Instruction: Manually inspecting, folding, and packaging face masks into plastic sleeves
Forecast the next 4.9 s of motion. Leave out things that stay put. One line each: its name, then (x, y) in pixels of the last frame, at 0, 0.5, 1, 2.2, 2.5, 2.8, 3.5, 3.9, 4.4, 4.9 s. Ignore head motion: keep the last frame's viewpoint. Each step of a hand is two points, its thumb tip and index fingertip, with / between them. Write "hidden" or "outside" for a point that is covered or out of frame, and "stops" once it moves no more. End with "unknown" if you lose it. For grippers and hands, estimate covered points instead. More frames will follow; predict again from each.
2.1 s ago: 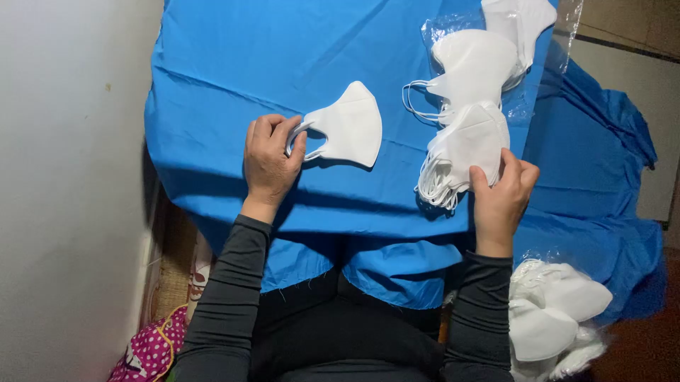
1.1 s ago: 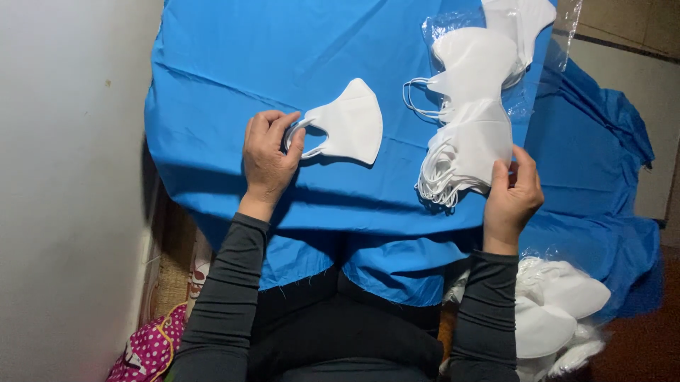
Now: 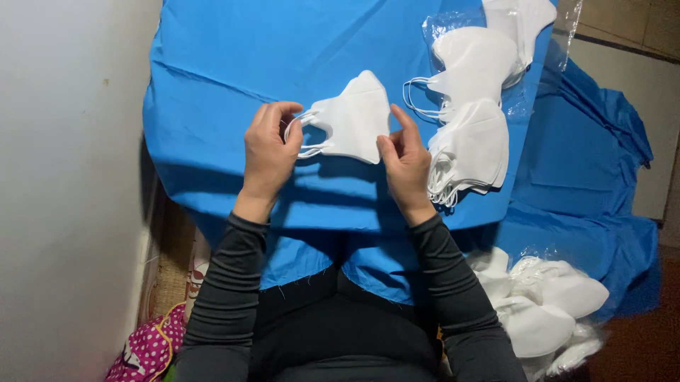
white folded face mask: (476, 144) (476, 144) (476, 144) (452, 154) (391, 141) (365, 128) (352, 122) (351, 121) (353, 116) (353, 116)
left hand: (296, 122)/(299, 110) (298, 131)/(303, 119) (306, 130)/(300, 114) (338, 155)/(322, 113) (344, 157)/(338, 115) (310, 130)/(313, 108) (303, 136)/(305, 117) (310, 129)/(304, 111) stops
right hand: (383, 137)/(397, 107) (373, 136)/(371, 119) (449, 161)/(460, 143) (477, 175)/(479, 171) (416, 164)/(426, 142) (393, 150)/(407, 120) (374, 139)/(370, 124) (379, 147)/(377, 125) (486, 168)/(516, 149) (478, 169)/(510, 152)

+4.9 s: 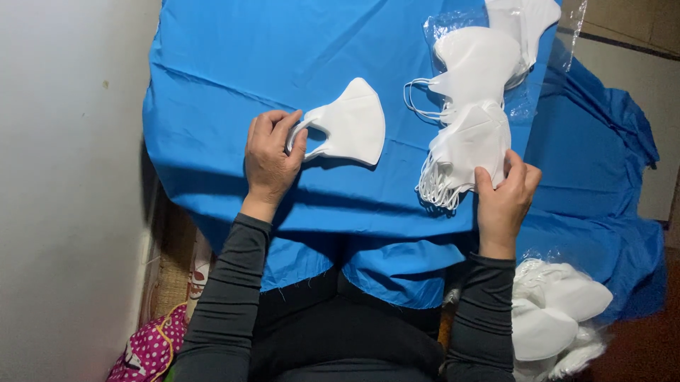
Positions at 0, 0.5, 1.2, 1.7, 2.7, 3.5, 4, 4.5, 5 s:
white folded face mask: (475, 146) (475, 146) (476, 147) (477, 153) (376, 139) (349, 123) stops
white folded face mask: hidden hidden hidden hidden (334, 190) (334, 190) (334, 190) (351, 186) (461, 185)
left hand: (304, 127)/(300, 113) (305, 127)/(300, 113) (305, 128)/(300, 113) (304, 127)/(299, 111) (343, 169)/(327, 98) (302, 133)/(301, 113) stops
right hand: (479, 170)/(511, 152) (479, 170)/(510, 152) (476, 169)/(516, 152) (509, 170)/(520, 166) (410, 157)/(424, 128) (379, 140)/(372, 119) (391, 195)/(394, 160) (333, 222)/(342, 177) (465, 194)/(497, 161)

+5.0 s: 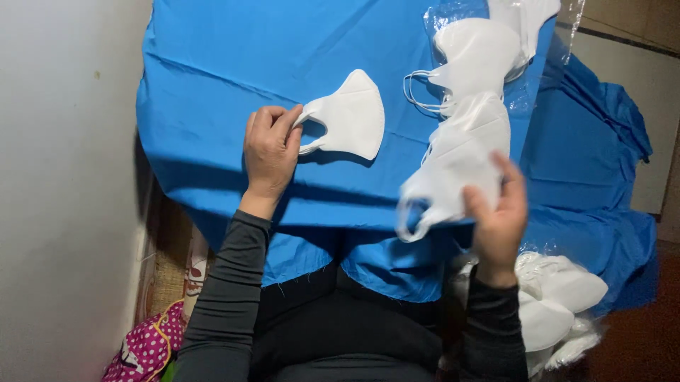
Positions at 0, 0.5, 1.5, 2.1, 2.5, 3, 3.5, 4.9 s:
white folded face mask: (462, 178) (471, 164) (360, 115) (350, 118) stops
left hand: (297, 125)/(301, 107) (301, 124)/(301, 106) (302, 118)/(299, 92) (301, 126)/(305, 109) (311, 126)/(300, 105) (304, 122)/(300, 104) stops
right hand: (465, 188)/(498, 155) (487, 170)/(496, 166) (389, 126)/(398, 100) (374, 127)/(372, 116) (388, 150)/(393, 125) (479, 181)/(511, 159) (472, 180)/(502, 161) (472, 180)/(504, 161)

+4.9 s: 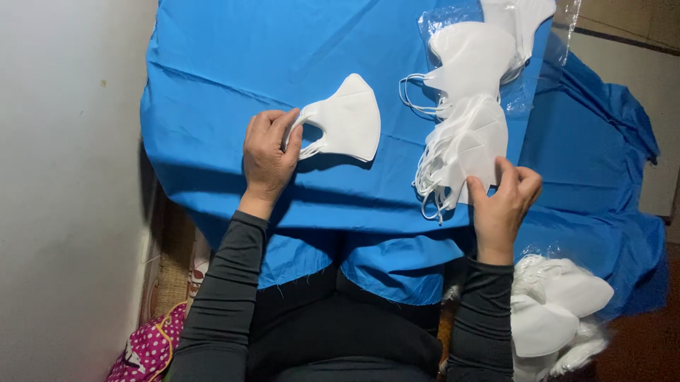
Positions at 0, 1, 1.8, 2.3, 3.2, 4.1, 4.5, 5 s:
white folded face mask: (471, 164) (353, 123) (342, 123) (340, 116) (340, 116) (340, 116) hidden hidden
white folded face mask: hidden (476, 147) (476, 147) (476, 147) (476, 153) (383, 134) (345, 121) (342, 123)
left hand: (299, 124)/(298, 110) (300, 125)/(298, 102) (299, 130)/(302, 111) (306, 129)/(297, 108) (301, 124)/(295, 108) (315, 139)/(313, 107) (299, 125)/(297, 103) (293, 129)/(299, 115)
right hand: (469, 180)/(500, 161) (384, 133)/(395, 103) (375, 128)/(366, 112) (486, 171)/(506, 151) (496, 176)/(502, 177) (410, 159)/(429, 127) (376, 138)/(378, 112) (370, 138)/(364, 121)

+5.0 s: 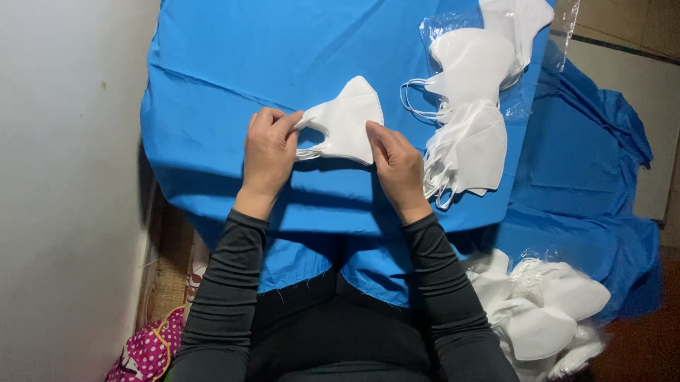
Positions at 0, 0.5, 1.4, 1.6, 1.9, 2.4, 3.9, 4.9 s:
white folded face mask: (476, 149) (476, 149) (477, 150) (476, 151) (481, 160) (386, 130) (355, 122) (355, 122)
left hand: (295, 129)/(301, 116) (312, 130)/(301, 109) (305, 127)/(299, 110) (304, 126)/(298, 109) (302, 127)/(296, 108) (337, 149)/(328, 102) (312, 131)/(302, 108) (307, 127)/(300, 107)
right hand: (372, 138)/(366, 122) (382, 150)/(384, 125) (479, 175)/(512, 157) (480, 174)/(505, 164) (510, 177)/(516, 177) (410, 157)/(426, 125) (388, 151)/(395, 126) (478, 169)/(517, 147)

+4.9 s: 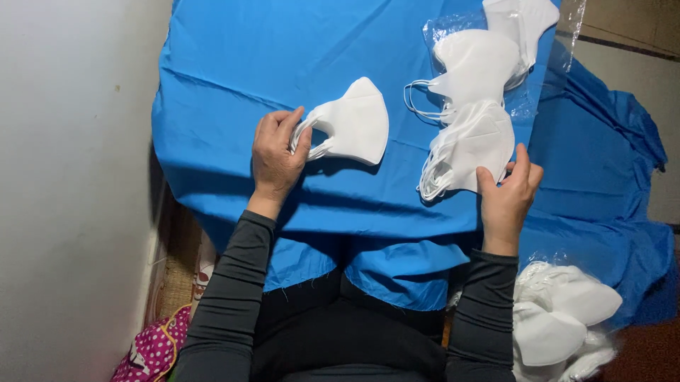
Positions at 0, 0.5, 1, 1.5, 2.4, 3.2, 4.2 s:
white folded face mask: (479, 152) (479, 152) (479, 152) (479, 152) (475, 153) (371, 130) (356, 124)
right hand: (482, 171)/(522, 148) (482, 169)/(527, 137) (480, 171)/(532, 135) (487, 168)/(515, 140) (495, 165)/(505, 153) (400, 141)/(410, 116) (381, 130)/(372, 120)

